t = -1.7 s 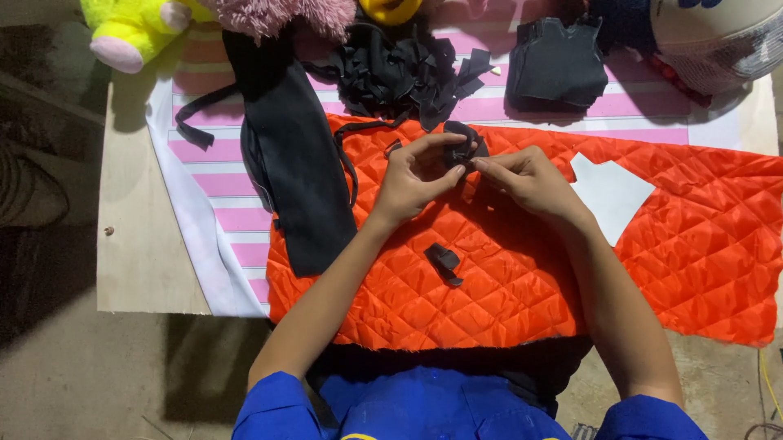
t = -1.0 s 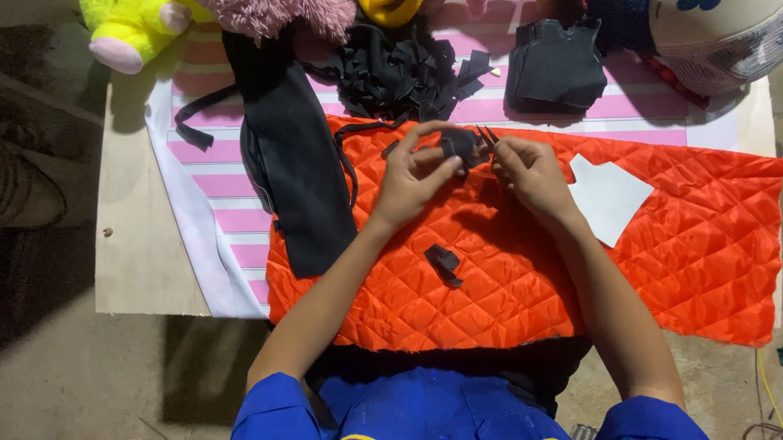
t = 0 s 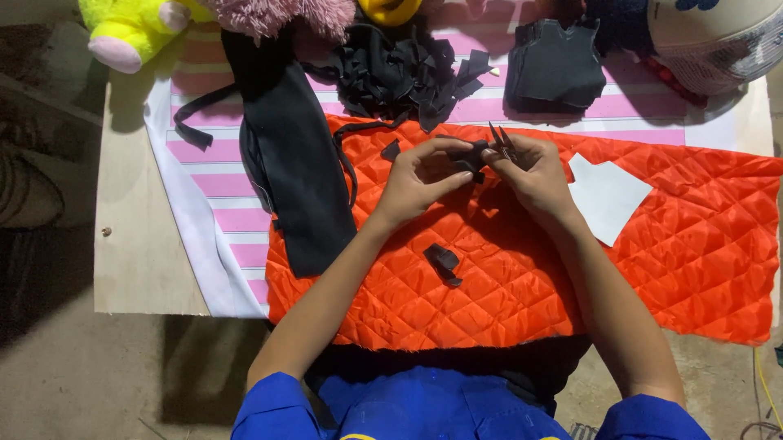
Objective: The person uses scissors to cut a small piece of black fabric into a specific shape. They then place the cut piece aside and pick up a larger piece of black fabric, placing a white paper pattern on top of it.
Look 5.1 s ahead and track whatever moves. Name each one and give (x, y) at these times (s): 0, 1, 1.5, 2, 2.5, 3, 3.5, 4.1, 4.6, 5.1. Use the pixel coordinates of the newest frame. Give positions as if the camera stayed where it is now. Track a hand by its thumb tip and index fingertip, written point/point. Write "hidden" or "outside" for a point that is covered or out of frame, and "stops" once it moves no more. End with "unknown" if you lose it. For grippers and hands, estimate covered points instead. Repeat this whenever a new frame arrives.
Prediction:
small black fabric piece: (471, 159) (446, 138) (453, 143) (453, 143) (452, 141) (454, 142) (457, 144) (459, 147) (461, 155) (461, 158)
thread snip scissors: (503, 143) (477, 158) (476, 159) (474, 157) (474, 158) hidden hidden hidden hidden hidden
left hand: (474, 176)/(472, 140) (448, 149)/(432, 116) (459, 156)/(445, 121) (458, 155)/(445, 121) (460, 157)/(443, 117) (464, 162)/(447, 119) (467, 165)/(452, 123) (470, 169)/(459, 124) (465, 180)/(463, 132) (461, 185)/(465, 137)
right hand: (482, 154)/(481, 150) (481, 153)/(473, 178) (477, 159)/(478, 189) (481, 160)/(467, 165) (473, 159)/(464, 180) (479, 161)/(465, 168) (481, 162)/(467, 164) (483, 160)/(470, 171) (481, 166)/(471, 185) (481, 170)/(478, 195)

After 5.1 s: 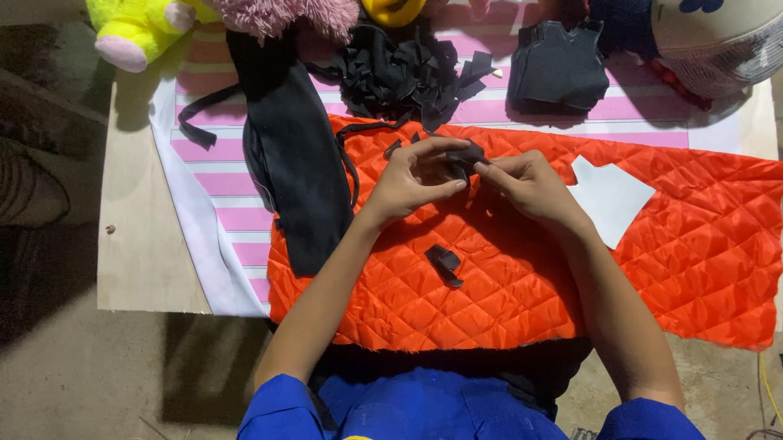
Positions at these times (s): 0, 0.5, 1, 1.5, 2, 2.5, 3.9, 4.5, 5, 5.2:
small black fabric piece: (464, 159) (466, 159) (468, 163) (446, 166) (451, 174) (457, 181) (540, 184) (556, 135) (503, 195) (475, 208)
thread snip scissors: hidden hidden hidden (456, 197) (481, 189) stops
left hand: (464, 186)/(467, 139) (464, 187)/(471, 138) (467, 191)/(473, 141) (431, 148)/(435, 141) (461, 177)/(454, 130) (472, 186)/(470, 141) (516, 166)/(527, 149) (527, 115)/(533, 96) (478, 157)/(491, 139) (485, 207)/(497, 166)
right hand: (483, 172)/(481, 197) (484, 173)/(475, 191) (483, 171)/(483, 197) (466, 185)/(465, 184) (473, 169)/(472, 161) (476, 173)/(479, 129) (563, 179)/(558, 171) (593, 130)/(583, 128) (531, 190)/(517, 198) (493, 211)/(482, 188)

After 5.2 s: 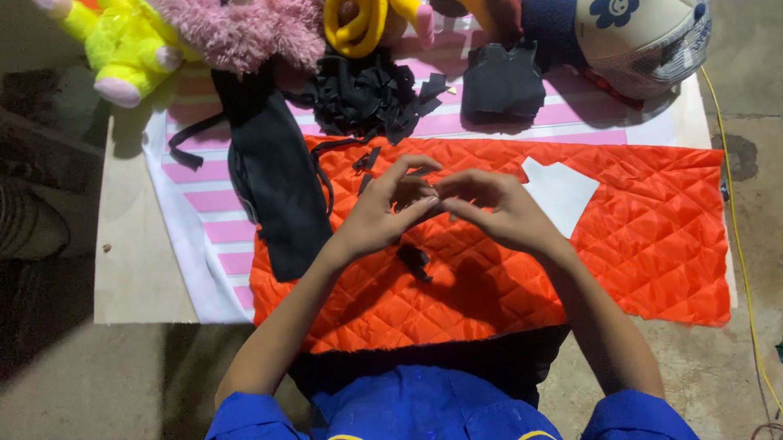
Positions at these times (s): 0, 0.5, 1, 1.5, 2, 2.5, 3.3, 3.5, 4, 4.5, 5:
small black fabric piece: (428, 203) (416, 236) (418, 220) (399, 219) (390, 219) (392, 212) (392, 214) stops
thread snip scissors: (441, 190) (441, 190) (441, 190) (440, 195) (428, 195) (440, 191) (424, 199) stops
left hand: (436, 201)/(442, 163) (421, 232)/(418, 196) (413, 212)/(411, 201) (393, 203)/(408, 201) (408, 208)/(406, 193) (401, 201)/(398, 184) (406, 205)/(404, 184) (407, 209)/(406, 187) stops
right hand: (445, 205)/(435, 185) (427, 214)/(429, 211) (429, 204)/(427, 204) (444, 200)/(430, 186) (432, 199)/(433, 190) (448, 195)/(437, 183) (431, 206)/(417, 197) stops

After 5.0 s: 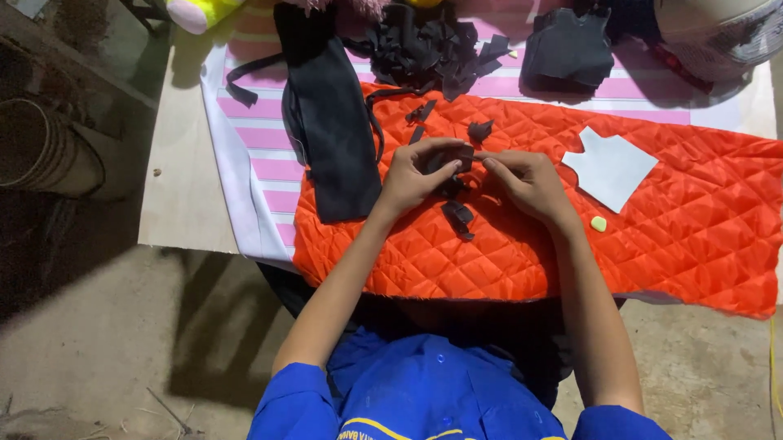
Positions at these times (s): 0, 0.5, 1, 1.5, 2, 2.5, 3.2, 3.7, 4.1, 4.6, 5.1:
thread snip scissors: (481, 158) (480, 159) (479, 160) (480, 158) (481, 159) (482, 159) (481, 159) (481, 160) (480, 158) (479, 158) (493, 133)
left hand: (462, 163)/(465, 138) (464, 167)/(466, 138) (461, 166)/(464, 139) (460, 164)/(463, 137) (461, 164)/(464, 137) (463, 165)/(465, 140) (466, 168)/(469, 141) (464, 163)/(470, 140) (466, 168)/(468, 139) (467, 166)/(468, 138) (446, 146)/(456, 126)
right hand: (486, 161)/(469, 152) (487, 164)/(471, 153) (484, 165)/(471, 151) (485, 164)/(471, 151) (486, 163)/(471, 148) (486, 164)/(472, 152) (485, 163)/(470, 151) (486, 164)/(472, 151) (484, 163)/(470, 150) (484, 163)/(468, 149) (505, 138)/(487, 127)

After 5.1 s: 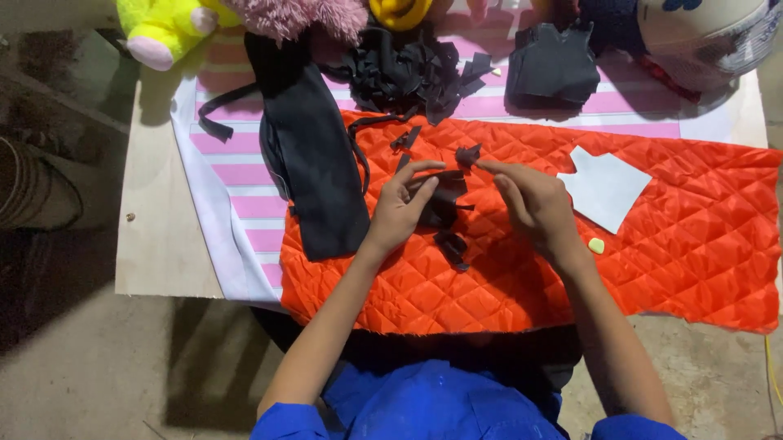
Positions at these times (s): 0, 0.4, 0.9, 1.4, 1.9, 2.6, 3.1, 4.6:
small black fabric piece: (443, 198) (439, 198) (453, 205) (449, 220) (446, 212) (448, 212) (452, 220) (459, 210)
thread snip scissors: (482, 167) (481, 173) (471, 167) (466, 165) (476, 190) (475, 183) (476, 168) (483, 185)
left hand: (433, 179)/(443, 158) (435, 183)/(440, 165) (447, 204)/(446, 184) (456, 207)/(458, 186) (451, 199)/(449, 165) (446, 197)/(442, 168) (447, 203)/(446, 169) (458, 211)/(459, 178)
right hand: (494, 173)/(475, 160) (459, 180)/(456, 173) (471, 183)/(474, 184) (461, 178)/(461, 178) (483, 187)/(468, 191) (459, 203)/(460, 198) (453, 197)/(456, 187) (492, 190)/(477, 190)

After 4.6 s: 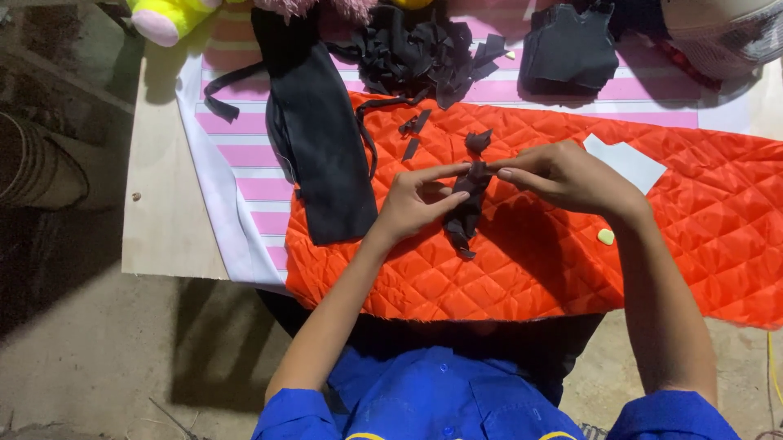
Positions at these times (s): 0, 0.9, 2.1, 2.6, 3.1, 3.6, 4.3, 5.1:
thread snip scissors: (494, 170) (485, 180) (484, 185) (482, 185) (479, 184) (480, 182) (480, 182) (516, 177)
left hand: (468, 196)/(470, 162) (466, 204)/(473, 165) (468, 208)/(473, 171) (470, 207)/(477, 172) (469, 202)/(474, 165) (470, 201)/(473, 161) (472, 201)/(474, 162) (440, 216)/(452, 198)
right hand: (504, 175)/(488, 176) (492, 184)/(480, 187) (490, 187)/(479, 196) (490, 186)/(477, 196) (487, 183)/(472, 186) (487, 183)/(472, 183) (486, 183)/(471, 184) (463, 228)/(465, 217)

